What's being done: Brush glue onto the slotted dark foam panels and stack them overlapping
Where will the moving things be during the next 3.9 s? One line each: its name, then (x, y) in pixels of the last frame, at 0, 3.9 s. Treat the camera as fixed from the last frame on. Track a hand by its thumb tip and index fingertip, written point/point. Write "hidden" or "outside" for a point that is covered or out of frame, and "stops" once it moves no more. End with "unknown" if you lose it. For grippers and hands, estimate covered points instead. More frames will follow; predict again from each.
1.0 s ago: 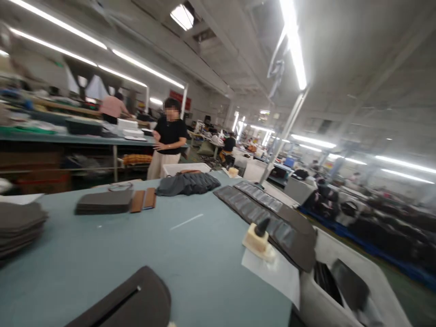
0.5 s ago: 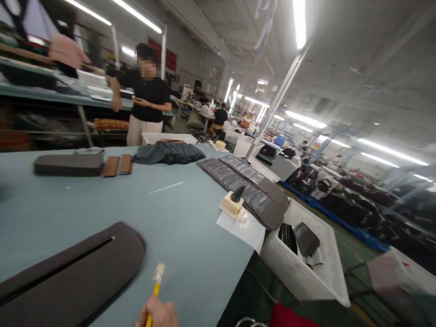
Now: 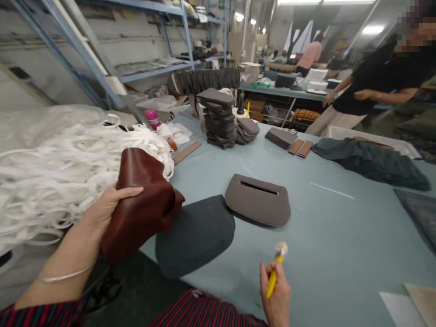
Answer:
yellow-handled glue brush: (275, 271) (395, 293)
dark green fabric panel: (196, 233) (324, 281)
left hand: (142, 186)/(131, 181) (303, 273)/(298, 253)
right hand: (263, 266)/(268, 275) (382, 293)/(377, 286)

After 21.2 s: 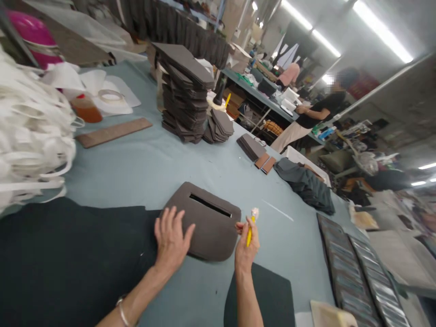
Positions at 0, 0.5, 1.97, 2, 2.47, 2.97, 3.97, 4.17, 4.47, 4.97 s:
yellow-handled glue brush: (251, 227) (247, 244) (228, 199) (236, 203) (244, 209) (254, 275) (239, 264) (217, 221) (227, 220) (217, 207)
left hand: (194, 228)/(186, 213) (187, 216)/(179, 205) (206, 254)/(211, 241) (205, 254)/(211, 241) (207, 258)/(211, 241) (210, 260)/(213, 244) (182, 203)/(183, 204) (186, 220)/(186, 214) (186, 232)/(189, 217) (186, 231)/(188, 216)
right hand: (246, 225)/(245, 220) (237, 240)/(237, 243) (228, 196)/(227, 197) (236, 200)/(234, 202) (246, 208)/(243, 208) (257, 267)/(254, 273) (238, 261)/(239, 258) (215, 218)/(213, 216) (226, 216)/(225, 217) (217, 204)/(216, 204)

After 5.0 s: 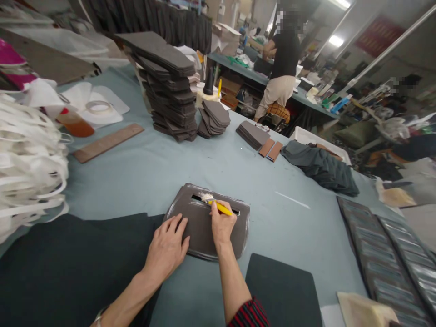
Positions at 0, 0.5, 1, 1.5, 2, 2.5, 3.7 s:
yellow-handled glue brush: (217, 205) (268, 240) (219, 207) (267, 247) (262, 250) (311, 298) outside
slotted dark foam panel: (206, 223) (206, 223) (206, 223) (206, 223) (208, 223) (234, 282) (274, 303)
left hand: (187, 235)/(188, 219) (212, 239)/(221, 231) (223, 253)/(231, 240) (237, 231)/(240, 225) (249, 230)/(244, 232) (246, 301)/(240, 256) (254, 297)/(246, 289)
right hand: (216, 203)/(216, 202) (267, 234)/(265, 232) (220, 205)/(217, 203) (265, 243)/(259, 238) (258, 247)/(252, 243) (305, 295)/(301, 289) outside

